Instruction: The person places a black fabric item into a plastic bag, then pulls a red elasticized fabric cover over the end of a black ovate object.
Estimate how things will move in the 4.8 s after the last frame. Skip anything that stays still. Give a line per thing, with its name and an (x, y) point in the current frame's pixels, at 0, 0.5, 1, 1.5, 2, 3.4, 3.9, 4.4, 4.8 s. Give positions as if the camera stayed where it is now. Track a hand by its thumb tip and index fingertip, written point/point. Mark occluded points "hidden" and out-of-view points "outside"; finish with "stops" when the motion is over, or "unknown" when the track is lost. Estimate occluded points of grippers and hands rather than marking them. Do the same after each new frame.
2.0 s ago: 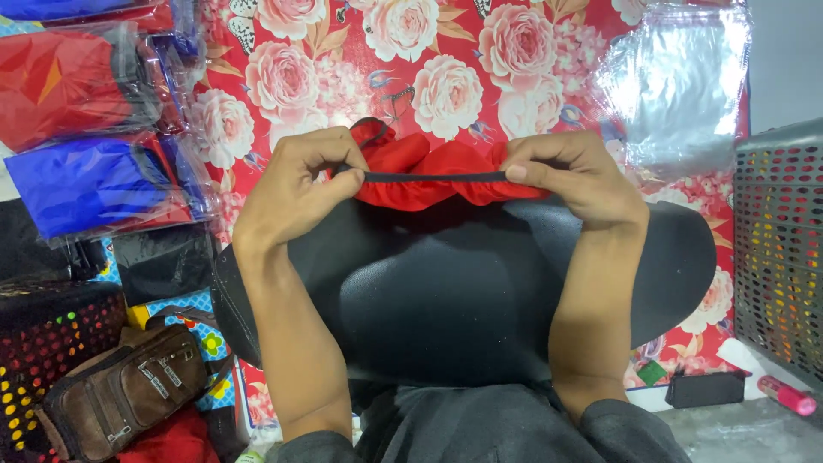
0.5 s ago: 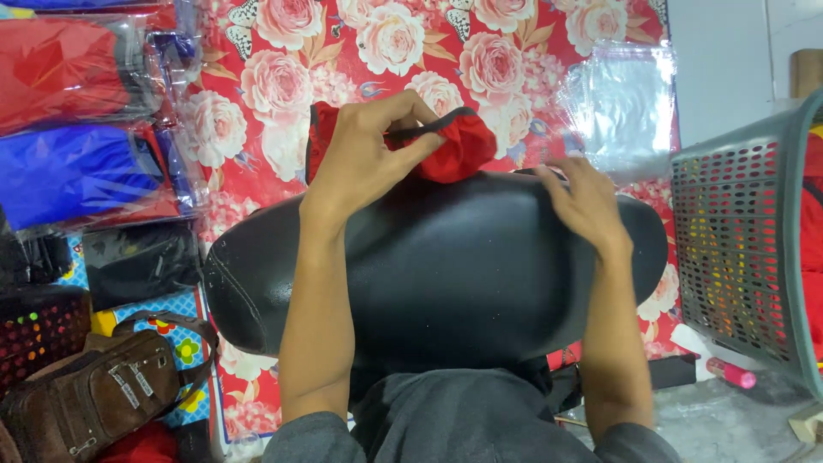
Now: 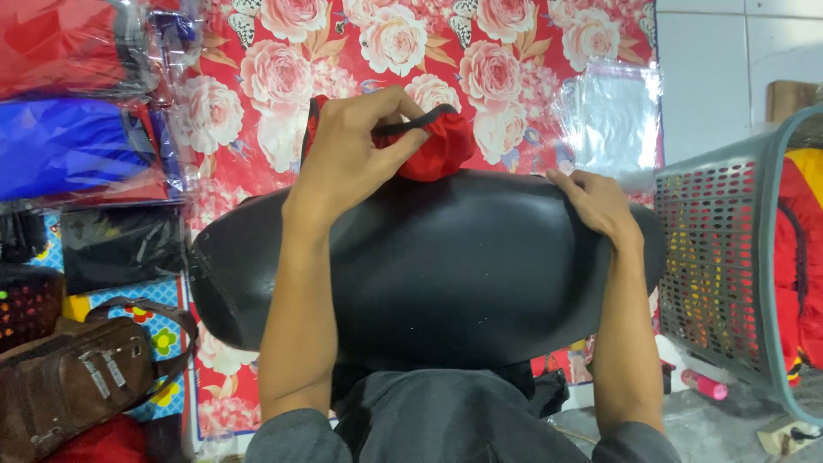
red elasticized fabric cover: (411, 143) (398, 144) (415, 139) (441, 132) (451, 136) (436, 139) (433, 124) (466, 124) (462, 131)
black oval motorcycle seat: (431, 268) (406, 268) (425, 263) stops
left hand: (425, 135)/(425, 121) (413, 149)/(430, 132) (385, 119)/(399, 105) (400, 136)/(407, 143) (388, 135)/(385, 160) (422, 153)/(435, 123) (409, 117)/(415, 122) (386, 133)/(385, 138) (364, 139)/(367, 152)
right hand: (546, 171)/(561, 198) (491, 155)/(490, 135) (449, 166)/(452, 139) (527, 147)/(519, 164) (543, 159)/(519, 187) (458, 136)/(447, 132) (482, 124)/(475, 126) (535, 156)/(527, 169) (538, 164)/(531, 180)

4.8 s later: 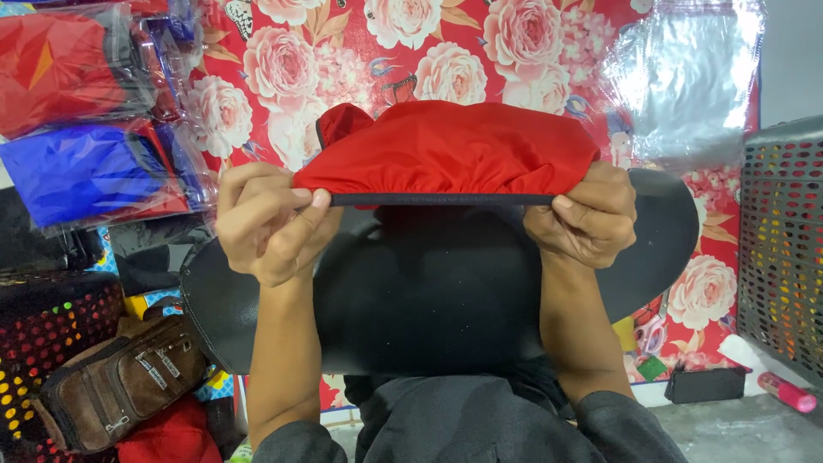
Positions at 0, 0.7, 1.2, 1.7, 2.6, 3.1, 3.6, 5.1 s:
red elasticized fabric cover: (450, 152) (436, 156) (434, 153) (428, 132) (434, 124) (440, 116) (449, 111) (434, 122)
left hand: (324, 181)/(328, 197) (365, 152)/(373, 173) (375, 169)/(375, 165) (312, 136)/(343, 126) (346, 148)/(354, 169) (310, 135)/(322, 162) (329, 123)/(347, 128) (321, 128)/(363, 122)
right hand: (557, 178)/(549, 197) (500, 178)/(493, 180) (512, 175)/(496, 174) (526, 132)/(505, 138) (515, 134)/(495, 153) (533, 121)/(529, 145) (536, 114)/(532, 122) (508, 125)/(502, 128)

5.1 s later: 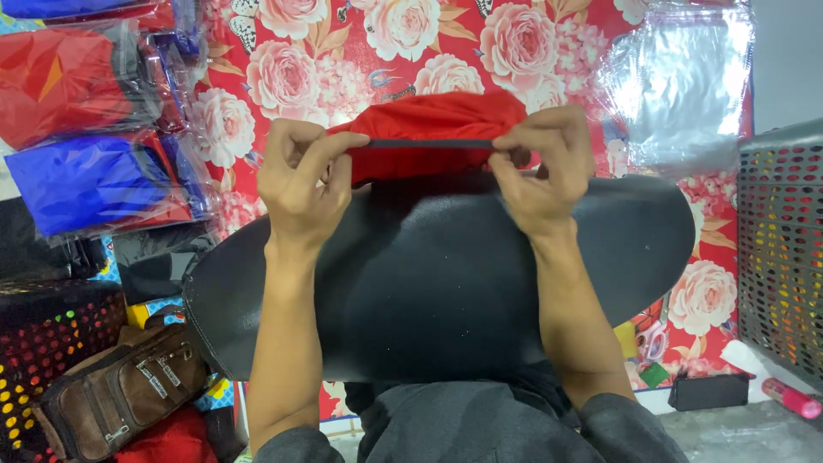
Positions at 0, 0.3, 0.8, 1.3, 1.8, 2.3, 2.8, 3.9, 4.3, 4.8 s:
red elasticized fabric cover: (431, 131) (438, 131) (438, 128) (436, 141) (430, 127) (451, 126) (453, 120) (453, 160) (446, 154) (445, 136)
left hand: (321, 138)/(361, 132) (302, 147)/(345, 139) (323, 142)/(355, 140) (441, 170)/(438, 167) (353, 145)/(354, 160) (335, 146)/(345, 165) (337, 134)/(345, 149) (362, 150)/(368, 170) (423, 207)/(420, 192) (343, 149)/(357, 163)
right hand: (502, 134)/(497, 136) (535, 146)/(531, 163) (532, 139)/(525, 156) (499, 162)/(488, 174) (511, 138)/(495, 149) (553, 149)/(537, 163) (562, 128)/(557, 141) (526, 151)/(523, 175) (474, 157)/(479, 145) (544, 149)/(522, 165)

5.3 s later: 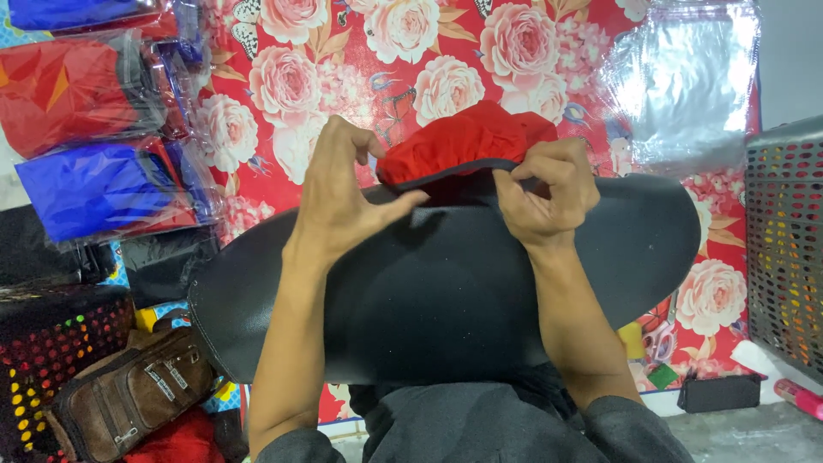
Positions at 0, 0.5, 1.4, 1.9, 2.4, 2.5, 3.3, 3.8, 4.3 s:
red elasticized fabric cover: (465, 143) (464, 144) (444, 139) (442, 139) (450, 139) (451, 139) (460, 133) (453, 134) (457, 151)
left hand: (412, 184)/(378, 155) (406, 165)/(412, 187) (329, 139)/(335, 158) (329, 137)/(333, 152) (333, 141)/(334, 156) (335, 142)/(334, 156) (336, 157)/(339, 175) (359, 141)/(369, 138) (370, 148)/(374, 178)
right hand: (519, 153)/(516, 177) (476, 157)/(463, 173) (448, 155)/(464, 143) (458, 161)/(451, 150) (469, 177)/(473, 161) (472, 177)/(473, 161) (576, 145)/(566, 111) (535, 127)/(518, 110) (501, 155)/(494, 171)

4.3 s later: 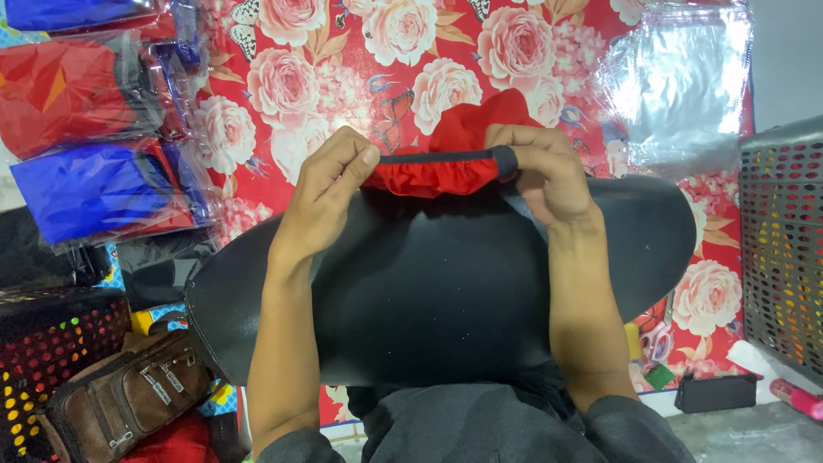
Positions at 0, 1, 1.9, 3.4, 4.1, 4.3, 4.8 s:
red elasticized fabric cover: (457, 152) (427, 147) (455, 137) (460, 129) (443, 120) (444, 117) (431, 154)
left hand: (370, 149)/(374, 179) (326, 136)/(350, 120) (436, 162)/(435, 157) (373, 147)/(376, 151) (294, 148)/(302, 155) (303, 139)/(312, 142) (353, 146)/(356, 181)
right hand: (500, 156)/(493, 172) (486, 131)/(479, 132) (448, 158)/(447, 173) (531, 150)/(523, 169) (589, 116)/(579, 132) (565, 116)/(564, 126) (499, 157)/(498, 179)

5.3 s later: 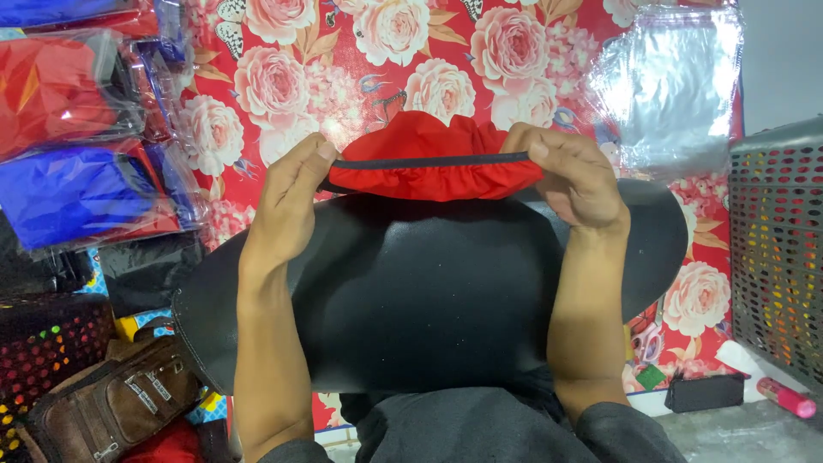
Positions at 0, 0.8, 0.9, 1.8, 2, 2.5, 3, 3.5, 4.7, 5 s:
red elasticized fabric cover: (431, 159) (424, 138) (429, 132) (431, 137) (434, 133) (431, 134) (433, 152) (415, 177) (432, 159) (428, 165)
left hand: (322, 148)/(341, 182) (315, 159)/(351, 142) (331, 169)/(363, 147) (339, 157)/(348, 170) (315, 154)/(327, 167) (280, 157)/(294, 170) (359, 177)/(360, 159) (344, 173)/(349, 200) (374, 191)/(380, 156) (425, 182)/(428, 179)
right hand: (534, 148)/(519, 176) (520, 147)/(521, 169) (532, 157)/(529, 193) (513, 147)/(494, 170) (533, 149)/(522, 166) (572, 190)/(559, 175) (496, 157)/(481, 152) (520, 183)/(521, 189) (530, 163)/(522, 202) (502, 179)/(488, 210)

